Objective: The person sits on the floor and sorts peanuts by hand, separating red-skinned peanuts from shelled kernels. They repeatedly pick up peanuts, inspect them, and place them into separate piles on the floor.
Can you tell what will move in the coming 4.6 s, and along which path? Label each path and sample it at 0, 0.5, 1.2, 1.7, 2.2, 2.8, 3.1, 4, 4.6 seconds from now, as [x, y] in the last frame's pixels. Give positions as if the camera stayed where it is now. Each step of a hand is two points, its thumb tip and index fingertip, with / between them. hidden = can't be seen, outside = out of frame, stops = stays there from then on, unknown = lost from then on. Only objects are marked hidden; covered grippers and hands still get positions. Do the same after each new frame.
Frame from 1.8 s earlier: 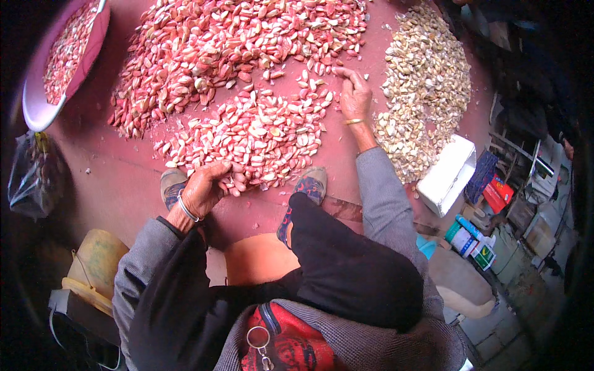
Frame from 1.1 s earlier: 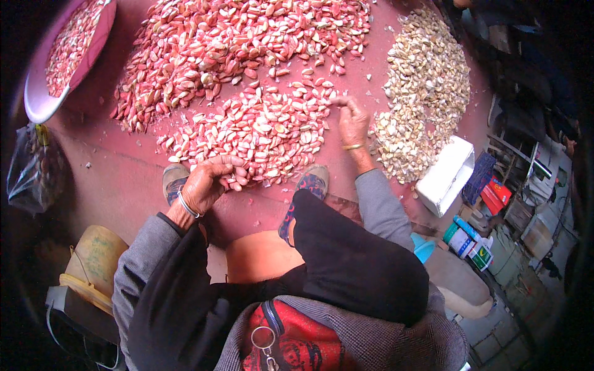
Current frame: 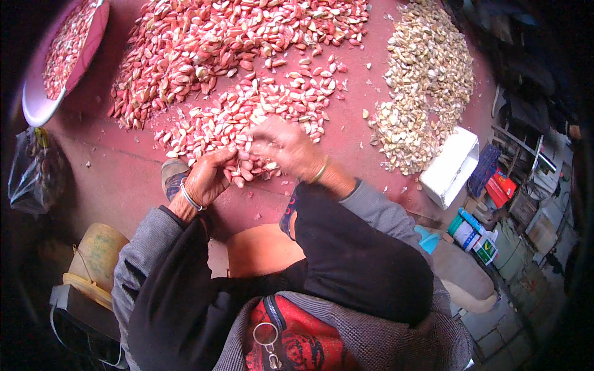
right hand: [257, 147]/[251, 135] [351, 82]/[350, 70] [336, 91]/[340, 86] [335, 131]/[336, 127] [327, 57]/[330, 52] [323, 46]/[320, 40] [326, 74]/[317, 75] [300, 115]/[283, 109] [291, 81]/[292, 72]

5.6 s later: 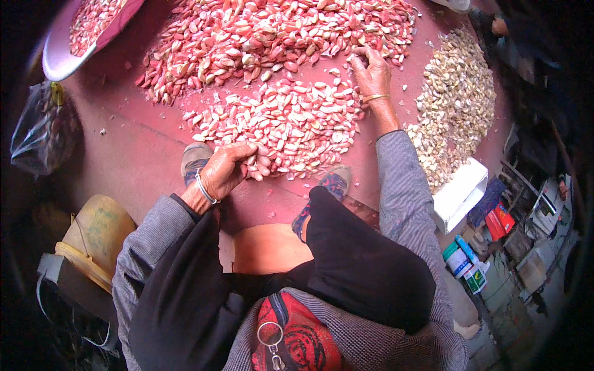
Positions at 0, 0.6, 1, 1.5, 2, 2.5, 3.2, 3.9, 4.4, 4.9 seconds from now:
handful of pink cloves: [253, 161] [253, 162] [254, 163] [253, 163] [253, 163] [253, 160] [260, 161] [263, 157] [246, 160] [238, 176]
left hand: [252, 142]/[264, 153] [252, 142]/[264, 153] [253, 143]/[265, 154] [252, 144]/[263, 154] [252, 144]/[263, 154] [251, 142]/[263, 151] [257, 141]/[268, 152] [258, 134]/[273, 146] [244, 141]/[256, 150] [238, 158]/[250, 169]
right hand: [354, 57]/[356, 52] [347, 66]/[349, 63] [372, 62]/[371, 54] [374, 67]/[374, 62] [368, 54]/[373, 53] [354, 69]/[358, 70] [354, 79]/[350, 76] [292, 131]/[290, 130] [329, 79]/[326, 77] [357, 73]/[350, 65]

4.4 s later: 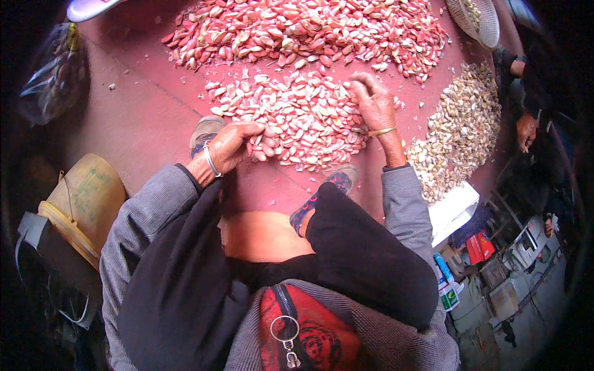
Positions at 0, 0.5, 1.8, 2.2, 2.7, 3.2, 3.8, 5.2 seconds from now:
handful of pink cloves: [260, 143] [248, 157] [269, 129] [277, 143] [271, 148] [268, 147] [275, 139] [284, 151]
single pale pink clove: hidden hidden hidden hidden hidden [372, 64] [307, 111] [290, 135]
left hand: [261, 124]/[272, 135] [252, 140]/[262, 153] [273, 105]/[285, 121] [282, 119]/[293, 136] [276, 128]/[283, 143] [275, 128]/[282, 143] [278, 114]/[291, 129] [291, 137]/[291, 147]
right hand: [357, 81]/[354, 79] [381, 81]/[377, 72] [348, 89]/[349, 86] [365, 69]/[365, 63] [377, 72]/[375, 67] [368, 66]/[369, 64] [315, 109]/[310, 109] [293, 127]/[292, 133]

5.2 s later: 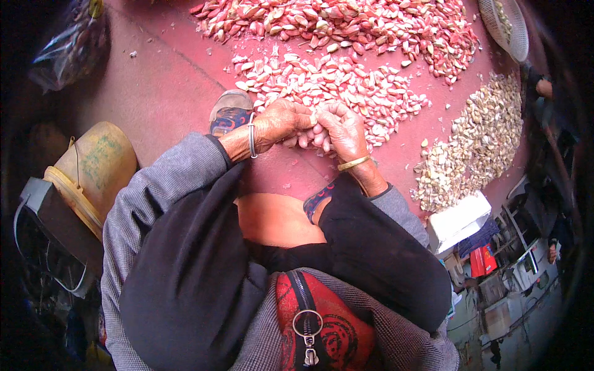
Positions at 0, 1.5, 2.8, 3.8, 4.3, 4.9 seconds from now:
handful of pink cloves: [307, 134] [282, 104] [269, 143] [272, 144] [274, 140] [285, 130]
left hand: [316, 120]/[314, 131] [285, 81]/[291, 97] [282, 130]/[287, 143] [283, 130]/[288, 141] [287, 123]/[292, 139] [293, 110]/[299, 127]
right hand: [319, 110]/[317, 116] [361, 115]/[354, 109] [417, 79]/[412, 75] [403, 61]/[400, 55] [353, 93]/[348, 89] [332, 85]/[333, 74]

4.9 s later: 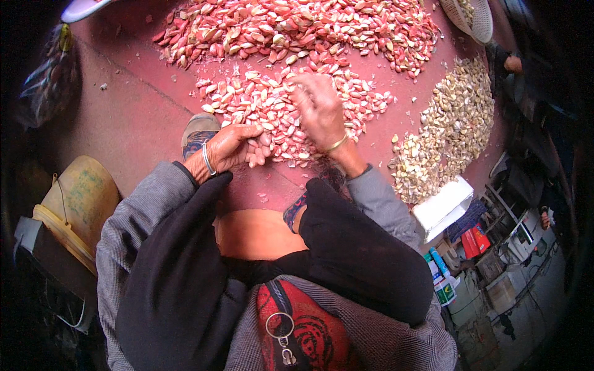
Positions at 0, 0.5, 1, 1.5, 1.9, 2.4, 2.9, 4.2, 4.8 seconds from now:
handful of pink cloves: [254, 147] [244, 152] [244, 152] [250, 121] [253, 135] [251, 138] [245, 146] [244, 148] [247, 137]
left hand: [260, 126]/[267, 141] [252, 137]/[257, 150] [252, 137]/[257, 151] [251, 99]/[259, 110] [255, 110]/[266, 124] [254, 118]/[263, 128] [251, 128]/[257, 141] [252, 130]/[259, 143] [254, 114]/[261, 126]
right hand: [294, 97]/[293, 86] [285, 110]/[286, 93] [343, 51]/[345, 47] [323, 67]/[326, 63] [313, 81]/[312, 70] [291, 124]/[286, 112] [315, 78]/[316, 70] [268, 117]/[264, 95] [343, 119]/[329, 108]

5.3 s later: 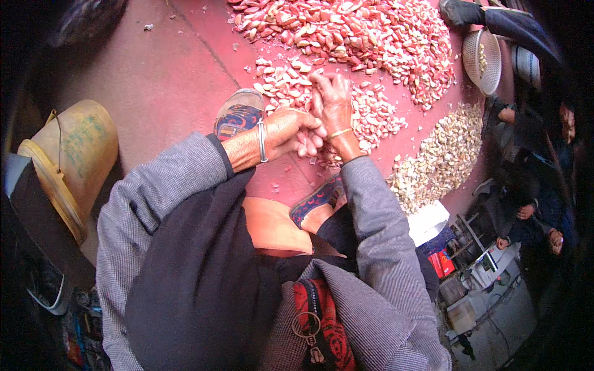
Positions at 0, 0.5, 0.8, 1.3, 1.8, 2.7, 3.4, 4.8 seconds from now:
handful of pink cloves: [307, 137] [295, 135] [289, 130] [288, 113] [286, 119] stops
left hand: [317, 117]/[322, 131] [302, 122]/[306, 132] [297, 113]/[301, 123] [285, 90]/[295, 100] [286, 100]/[294, 111] stops
right hand: [317, 91]/[315, 78] [320, 75]/[320, 62] [329, 73]/[328, 64] [319, 77]/[323, 74] [315, 86]/[319, 80] [322, 84]/[322, 83] [321, 87]/[320, 81] [308, 83]/[318, 86]

